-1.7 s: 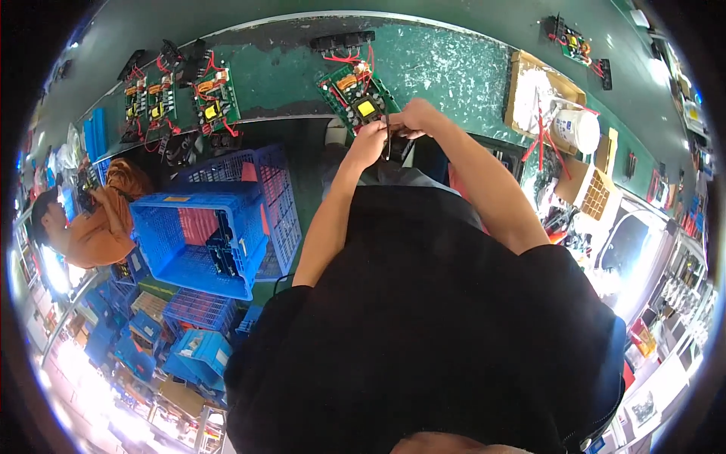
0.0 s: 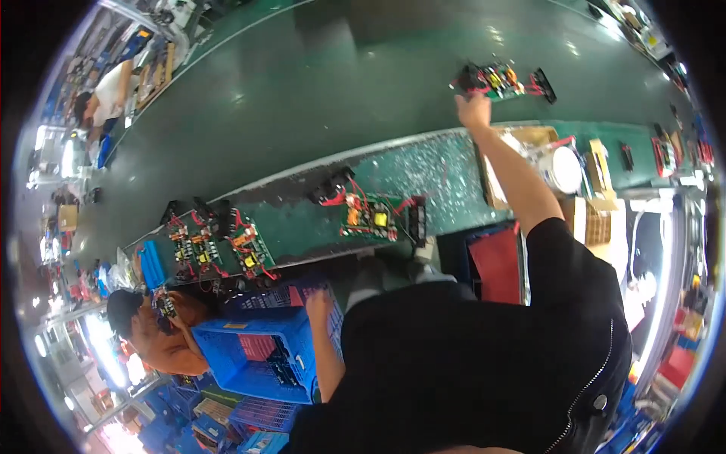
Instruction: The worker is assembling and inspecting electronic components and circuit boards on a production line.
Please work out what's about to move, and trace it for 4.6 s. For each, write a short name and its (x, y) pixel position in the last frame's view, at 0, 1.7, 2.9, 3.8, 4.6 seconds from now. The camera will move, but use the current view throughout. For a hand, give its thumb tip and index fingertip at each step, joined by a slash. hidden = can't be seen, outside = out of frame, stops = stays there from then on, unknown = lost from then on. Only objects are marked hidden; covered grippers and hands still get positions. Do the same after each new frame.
green circuit board with yellow transformer and wired black panels: (499, 82) (271, 219) (275, 211) stops
left hand: (331, 293)/(329, 296) (390, 231)/(380, 224) (391, 182)/(373, 183) (402, 168)/(394, 168) (421, 274)/(428, 283)
right hand: (460, 97)/(474, 98) (300, 242)/(294, 225) (454, 149)/(447, 144) (435, 190)/(432, 195) (421, 223)/(418, 219)

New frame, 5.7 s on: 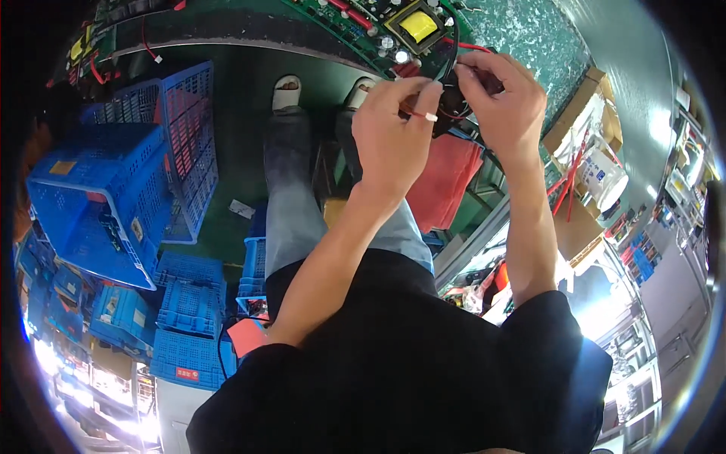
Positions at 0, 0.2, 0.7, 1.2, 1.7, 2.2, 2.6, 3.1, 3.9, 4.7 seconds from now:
green circuit board with yellow transformer and wired black panels: (394, 17) (394, 17) (394, 17) (394, 17) (394, 17) (394, 17) (394, 17) (412, 24) (403, 9) (405, 9)
left hand: (447, 94)/(433, 87) (446, 86)/(434, 81) (450, 89)/(416, 89) (511, 111)/(500, 107) (492, 115)/(483, 116) (469, 105)/(455, 116) (448, 89)/(427, 85) outside (330, 7)/outside (432, 87)/(425, 73)
right hand: (470, 68)/(473, 59) (467, 62)/(466, 50) (468, 56)/(466, 42) (464, 54)/(457, 45) (451, 45)/(440, 41) (455, 43)/(447, 36) (466, 49)/(451, 40) (467, 48)/(450, 40) (468, 58)/(467, 49) (450, 120)/(449, 107)

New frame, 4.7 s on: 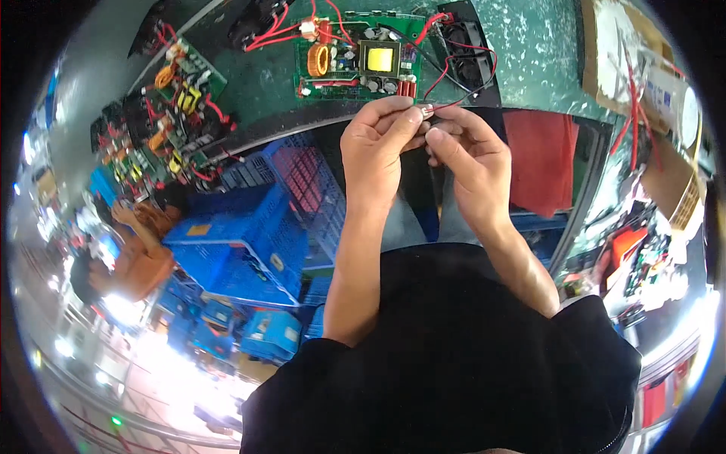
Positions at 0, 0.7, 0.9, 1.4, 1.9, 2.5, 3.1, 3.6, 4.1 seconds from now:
left hand: (414, 110)/(410, 97) (415, 105)/(407, 97) (386, 87)/(380, 78) (350, 83)/(314, 62) (358, 86)/(312, 62) (347, 89)/(316, 69) (340, 100)/(307, 76) (336, 103)/(303, 80) (336, 104)/(301, 80)
right hand: (446, 128)/(446, 114) (431, 119)/(437, 109) (430, 91)/(429, 81) (424, 83)/(420, 70) (426, 80)/(422, 69) (432, 82)/(424, 72) (435, 101)/(426, 76) (437, 99)/(428, 77) (432, 106)/(425, 78)

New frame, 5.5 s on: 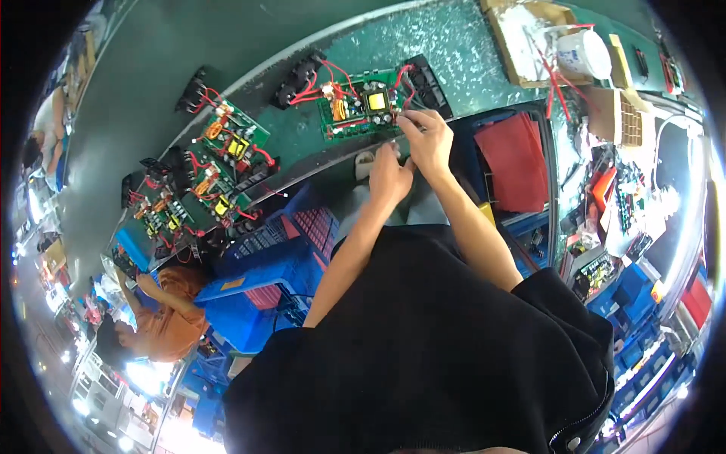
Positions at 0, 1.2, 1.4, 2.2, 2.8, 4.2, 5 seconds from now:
left hand: (412, 159)/(402, 150) (396, 131)/(410, 140) (397, 136)/(408, 144) (409, 153)/(412, 153) (403, 123)/(393, 111) (368, 122)/(349, 108) (398, 98)/(398, 86)
right hand: (406, 121)/(409, 116) (418, 119)/(413, 121) (415, 128)/(410, 126) (419, 156)/(416, 151) (414, 118)/(417, 111) (421, 103)/(407, 96) (522, 150)/(523, 150)

